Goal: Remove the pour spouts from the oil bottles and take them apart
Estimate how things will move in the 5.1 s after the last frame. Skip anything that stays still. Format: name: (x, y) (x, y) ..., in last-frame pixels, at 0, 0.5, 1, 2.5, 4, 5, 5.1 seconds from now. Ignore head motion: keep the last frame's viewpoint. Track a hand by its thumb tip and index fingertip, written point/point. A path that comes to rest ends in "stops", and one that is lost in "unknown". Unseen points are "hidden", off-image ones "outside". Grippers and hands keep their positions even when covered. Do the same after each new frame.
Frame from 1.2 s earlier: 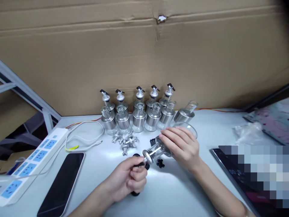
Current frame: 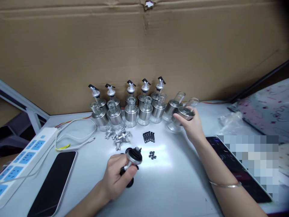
glass oil bottle with steel sleeve: (183, 116) (176, 109) (172, 108) stops
silver pour spout body: (133, 159) (127, 151) (132, 146) (138, 156) (137, 157) (141, 169) (141, 169)
black spout lever: (123, 171) (131, 160) (138, 151) (142, 146) (144, 151) (147, 161) (147, 161)
black rubber spout stopper: (136, 153) (129, 146) (131, 140) (134, 161) (134, 163) (139, 174) (139, 174)
left hand: (135, 163)/(126, 175) (128, 156)/(124, 167) (132, 152)/(134, 159) (142, 164)/(139, 157) (142, 167)/(138, 156) (152, 175)/(140, 174) (151, 173)/(140, 174)
right hand: (173, 114)/(183, 110) (173, 109)/(180, 100) (176, 111)/(182, 102) (139, 151)/(140, 147) (138, 153)/(137, 151) (141, 160)/(143, 161) (142, 159)/(143, 161)

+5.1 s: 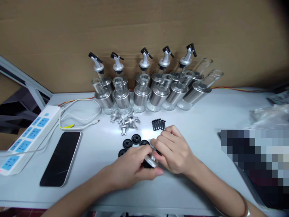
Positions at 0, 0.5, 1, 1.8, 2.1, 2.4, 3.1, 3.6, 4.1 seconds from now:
silver pour spout body: (151, 160) (150, 157) (138, 143) (143, 152) (142, 151) (141, 148) (140, 143) (135, 140) (137, 143)
black spout lever: (158, 153) (168, 131) (175, 116) (163, 125) (163, 125) (162, 125) (161, 125) (160, 125) (163, 124)
small black spout tip cap: hidden hidden (139, 128) (145, 137) (143, 135) (141, 133) (144, 130) (142, 132) (146, 137)
black rubber spout stopper: (147, 165) (147, 161) (135, 153) (137, 160) (136, 159) (135, 158) (136, 153) hidden hidden
left hand: (163, 168)/(148, 165) (164, 168)/(151, 164) (148, 150)/(140, 149) (156, 160)/(146, 152) (155, 160)/(146, 150) (153, 155)/(144, 149) (145, 147)/(142, 136) (139, 140)/(138, 140) (143, 142)/(141, 142)
right hand: (154, 152)/(152, 151) (156, 144)/(152, 151) (169, 115)/(171, 117) (165, 124)/(162, 124) (167, 123)/(163, 123) (165, 123)/(161, 124) (164, 124)/(158, 125) (163, 125)/(157, 127) (151, 142)/(145, 139)

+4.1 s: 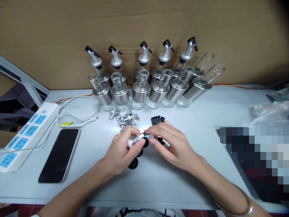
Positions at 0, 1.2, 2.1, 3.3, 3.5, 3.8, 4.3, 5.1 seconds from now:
silver pour spout body: (135, 140) (138, 143) (139, 147) (139, 146) (140, 147) (139, 147) (139, 146) (135, 131)
small black spout tip cap: (145, 134) (156, 124) (158, 136) (158, 137) (159, 137) (158, 137) (158, 138) hidden
left hand: (142, 139)/(139, 139) (144, 141)/(143, 141) (145, 145)/(145, 145) (145, 145)/(145, 145) (145, 144)/(145, 145) (145, 145)/(145, 145) (144, 143)/(145, 143) (137, 131)/(138, 131)
right hand: (150, 139)/(144, 136) (160, 123)/(156, 125) (159, 133)/(158, 140) (163, 145)/(156, 137) (164, 143)/(156, 138) (161, 144)/(156, 138) (157, 147)/(152, 137) (151, 141)/(151, 136)

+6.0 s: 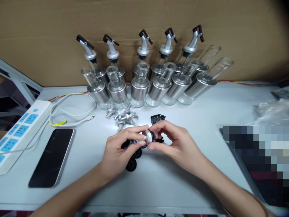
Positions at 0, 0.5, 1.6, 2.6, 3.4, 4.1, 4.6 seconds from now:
silver pour spout body: (145, 137) (146, 134) (147, 145) (143, 142) (144, 143) (139, 139) (138, 142)
black rubber spout stopper: (152, 136) (153, 134) (152, 143) (151, 140) (152, 141) (147, 141) (146, 144)
left hand: (143, 141)/(146, 140) (150, 148)/(149, 130) (150, 149)/(152, 135) (151, 147)/(149, 135) (151, 152)/(149, 135) (149, 146)/(148, 138) (147, 144)/(148, 142)
right hand: (145, 144)/(148, 134) (149, 138)/(149, 133) (149, 144)/(147, 141) (149, 142)/(150, 136) (147, 145)/(152, 140) (152, 144)/(147, 148) (153, 146)/(143, 145)

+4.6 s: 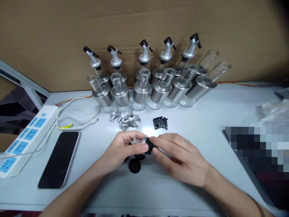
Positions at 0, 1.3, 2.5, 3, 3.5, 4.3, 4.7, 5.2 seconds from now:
silver pour spout body: (142, 143) (145, 143) (139, 145) (119, 117) (118, 119) (122, 119) (123, 121) (124, 121)
black rubber spout stopper: (149, 146) (153, 141) (150, 146) (163, 131) (161, 129) (139, 146) (133, 149) (131, 149)
left hand: (151, 146)/(151, 144) (151, 147)/(147, 135) (148, 152)/(144, 140) (123, 124)/(122, 113) (112, 123)/(121, 115) (117, 125)/(124, 116) (118, 125)/(126, 118) (120, 123)/(126, 119)
right hand: (157, 147)/(147, 146) (153, 142)/(151, 140) (153, 147)/(153, 144) (164, 135)/(167, 135) (162, 132)/(164, 132) (141, 149)/(141, 146) (138, 157)/(133, 152) (140, 153)/(135, 140)

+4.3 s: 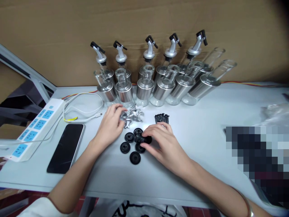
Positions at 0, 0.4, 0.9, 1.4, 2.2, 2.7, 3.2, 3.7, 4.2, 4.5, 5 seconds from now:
black rubber spout stopper: (140, 139) (134, 141) stops
glass oil bottle with steel sleeve: (184, 69) (184, 69) (184, 69) (184, 69) (184, 69) (183, 67) hidden (175, 103) (187, 121) (179, 115) (198, 117)
silver pour spout with black lever: (197, 44) (197, 44) (197, 44) (197, 44) (197, 44) (195, 45) hidden (159, 91) (157, 98) stops
left hand: (119, 119)/(127, 111) (121, 119)/(128, 113) (123, 117)/(129, 114) (125, 116)/(129, 112) (120, 67)/(121, 63) (123, 64)/(125, 66) (111, 52)/(113, 54) (159, 72)/(140, 108) (161, 97)/(155, 107) (159, 94)/(148, 104) (161, 94)/(153, 103)
right hand: (142, 142)/(142, 139) (139, 150)/(134, 144) (141, 146)/(137, 134) (144, 144)/(138, 138) (198, 56)/(191, 59) (185, 58)/(191, 52) unknown

